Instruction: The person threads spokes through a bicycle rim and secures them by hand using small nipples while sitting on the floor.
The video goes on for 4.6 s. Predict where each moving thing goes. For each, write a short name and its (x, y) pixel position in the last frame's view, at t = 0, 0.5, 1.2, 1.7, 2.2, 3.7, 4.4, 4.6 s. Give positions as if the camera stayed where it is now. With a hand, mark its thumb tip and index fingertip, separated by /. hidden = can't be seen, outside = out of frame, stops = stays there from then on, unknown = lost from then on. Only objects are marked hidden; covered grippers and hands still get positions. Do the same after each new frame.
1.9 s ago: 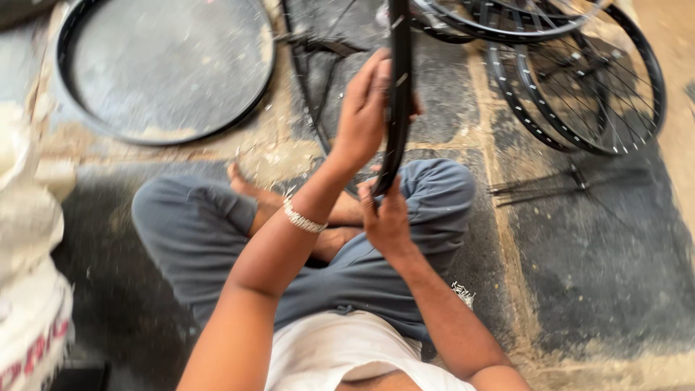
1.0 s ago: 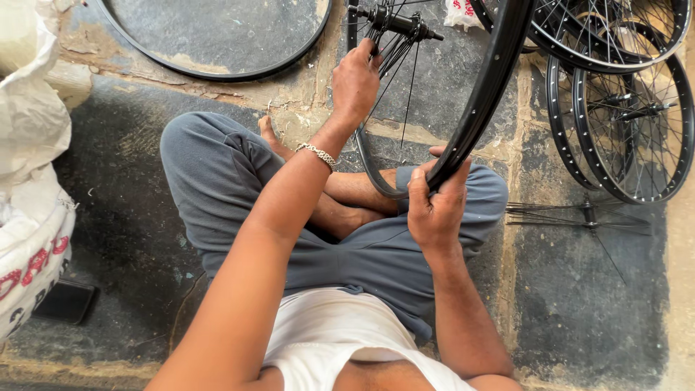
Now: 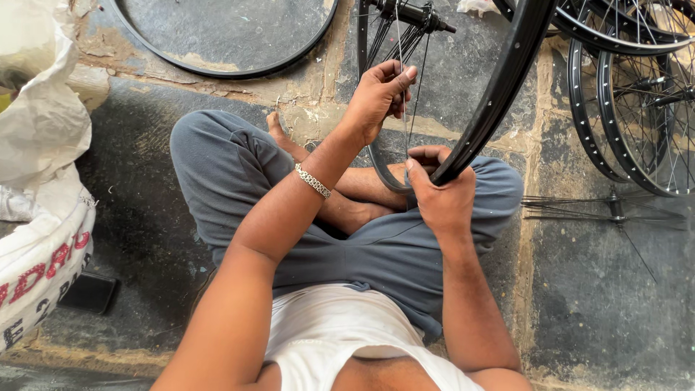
black bicycle rim with hub and loose spokes: (445, 49) (439, 48) outside (474, 4) (465, 53) (350, 108) (442, 87) (439, 83)
left hand: (412, 69)/(406, 84) (382, 51)/(395, 38) (397, 23)/(400, 25) (416, 108)/(418, 95) (481, 115)/(480, 101) (263, 91)/(278, 97) (440, 100)/(448, 79) (439, 102)/(439, 79)
right hand: (410, 162)/(413, 152) (404, 163)/(405, 155) (421, 154)/(425, 145) (426, 160)/(448, 138) (435, 181)/(437, 159) (478, 285)/(484, 278) (481, 280)/(488, 279) (489, 281)/(496, 284)

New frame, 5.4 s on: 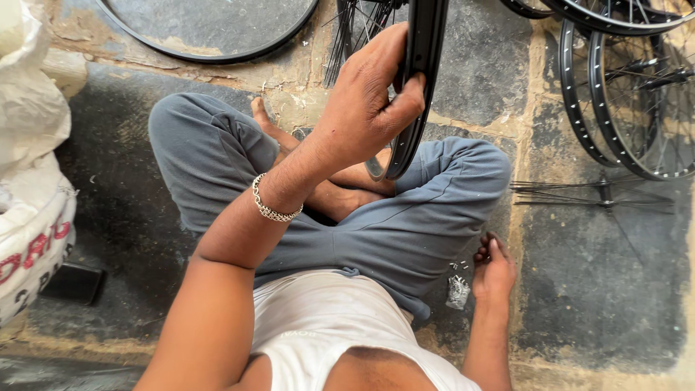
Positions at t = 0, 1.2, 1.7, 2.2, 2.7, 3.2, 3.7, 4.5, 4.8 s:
black bicycle rim with hub and loose spokes: (402, 54) (356, 13) (352, 28) (376, 109) (382, 112) (396, 92) outside (429, 9) outside
left hand: (416, 82)/(415, 57) (410, 80)/(403, 48) (416, 80)/(409, 40) (404, 66)/(421, 51) (417, 67)/(428, 70) (430, 83)/(436, 59) (414, 82)/(416, 74) (394, 99)/(388, 97) (392, 126)/(377, 117)
right hand: (493, 242)/(490, 233) (428, 63)/(440, 56) (417, 66)/(430, 57) (433, 95)/(427, 83) (443, 101)/(435, 92) (435, 81)/(442, 71) (448, 85)/(448, 68) (409, 104)/(437, 55) (438, 126)/(444, 110)

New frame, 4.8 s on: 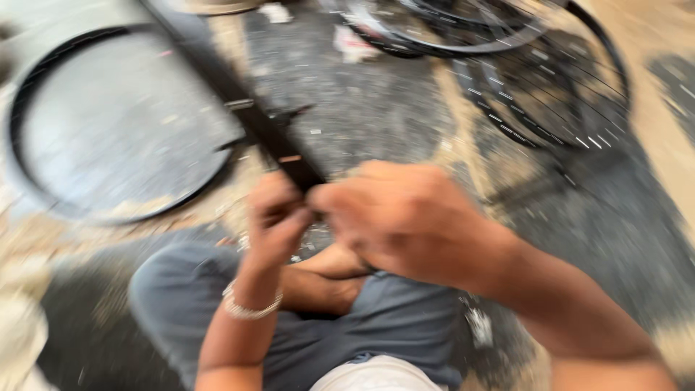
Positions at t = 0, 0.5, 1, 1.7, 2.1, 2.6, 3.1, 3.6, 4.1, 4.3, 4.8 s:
black bicycle rim with hub and loose spokes: (255, 119) (235, 147) (227, 150) (233, 145) (231, 147) (236, 143) (228, 147) (230, 148) (271, 119) (284, 116) (293, 126)
left hand: (315, 210)/(300, 207) (329, 210)/(328, 193) (329, 213)/(334, 196) (330, 215)/(337, 191) (332, 216)/(337, 191) (334, 214)/(339, 193) (334, 215)/(334, 199) (317, 214)/(317, 178) (310, 188)/(308, 174) (313, 166)/(318, 167) (291, 203)/(284, 187)
right hand: (331, 216)/(329, 205) (342, 216)/(337, 196) (341, 220)/(332, 195) (350, 216)/(346, 190) (351, 215)/(340, 192) (354, 215)/(346, 187) (337, 218)/(333, 195) (326, 223)/(325, 202) (342, 201)/(354, 183) (353, 265)/(375, 216) (353, 238)/(368, 230)

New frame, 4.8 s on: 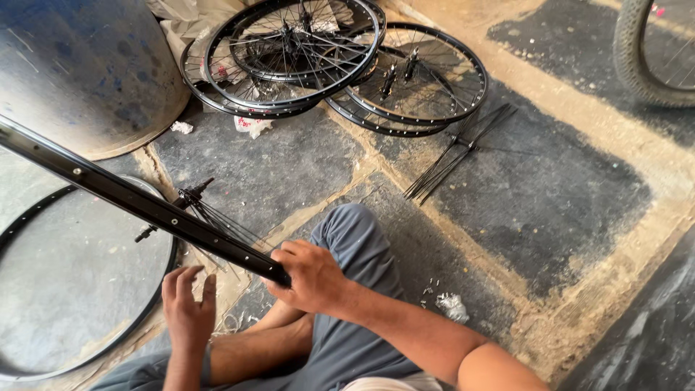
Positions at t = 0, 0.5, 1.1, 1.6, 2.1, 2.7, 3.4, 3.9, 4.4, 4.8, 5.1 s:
black bicycle rim with hub and loose spokes: (163, 209) (178, 202) (191, 206) (179, 218) (189, 212) (191, 212) (187, 211) (189, 209) (169, 205) (164, 204) (163, 207)
small silver spoke nipple: hidden hidden hidden hidden hidden hidden (282, 251) (265, 248) hidden hidden hidden
left hand: (214, 269)/(198, 259) (256, 243)/(251, 231) (256, 246)/(261, 238) (247, 249)/(258, 239) (251, 246)/(262, 234) (248, 246)/(261, 238) (251, 245)/(263, 235) (259, 242)/(269, 233) (254, 241)/(257, 233) (254, 250)/(253, 225) (249, 248)/(254, 225)
right hand: (264, 277)/(277, 264) (263, 264)/(286, 249) (265, 273)/(292, 258) (326, 288)/(318, 268) (350, 333)/(342, 337) (342, 321)/(337, 319) (285, 253)/(286, 243) (270, 249)/(266, 238) (254, 245)/(247, 234) (252, 256)/(240, 246) (251, 257)/(239, 247)

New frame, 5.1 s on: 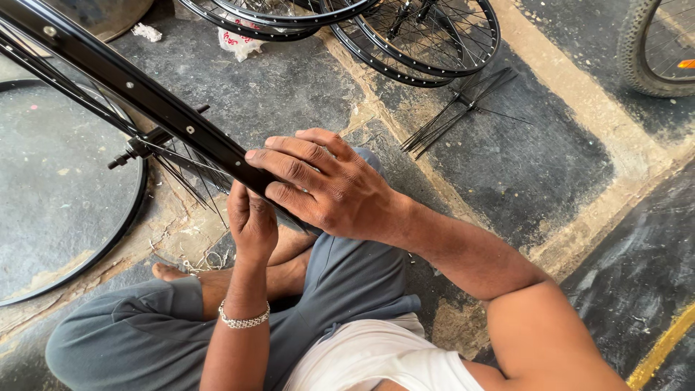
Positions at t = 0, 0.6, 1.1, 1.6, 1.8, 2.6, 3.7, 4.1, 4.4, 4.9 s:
black bicycle rim with hub and loose spokes: (161, 125) (167, 125) (165, 122) (164, 122) (165, 121) (177, 118) (171, 122) stops
left hand: (256, 187)/(261, 163) (256, 181)/(256, 176) (264, 190)/(260, 168) (239, 180)/(245, 169) (250, 172)/(248, 167) (278, 189)/(271, 173) (276, 189)/(268, 178) (273, 195)/(265, 180) stops
right hand: (272, 192)/(258, 180) (275, 190)/(264, 173) (275, 193)/(264, 178) (273, 188)/(264, 174) (275, 184)/(267, 170) (283, 191)/(273, 180) (274, 196)/(269, 182) stops

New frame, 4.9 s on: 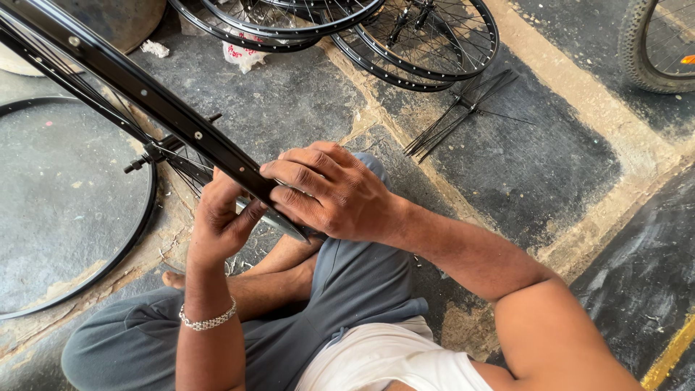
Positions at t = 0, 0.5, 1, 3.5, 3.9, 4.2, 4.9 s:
black bicycle rim with hub and loose spokes: (170, 133) (174, 134) (175, 132) (169, 215) (134, 227) (98, 234) (100, 203)
left hand: (274, 200)/(268, 187) (275, 201)/(270, 188) (270, 200)/(269, 189) (163, 189)/(162, 180) (112, 223)/(113, 215) (33, 244)/(89, 242) (96, 214)/(97, 197)
right hand: (275, 203)/(270, 189) (278, 205)/(269, 191) (270, 206)/(262, 187) (253, 287)/(256, 286) (255, 271)/(257, 266) (319, 213)/(313, 210) (322, 219)/(321, 219)

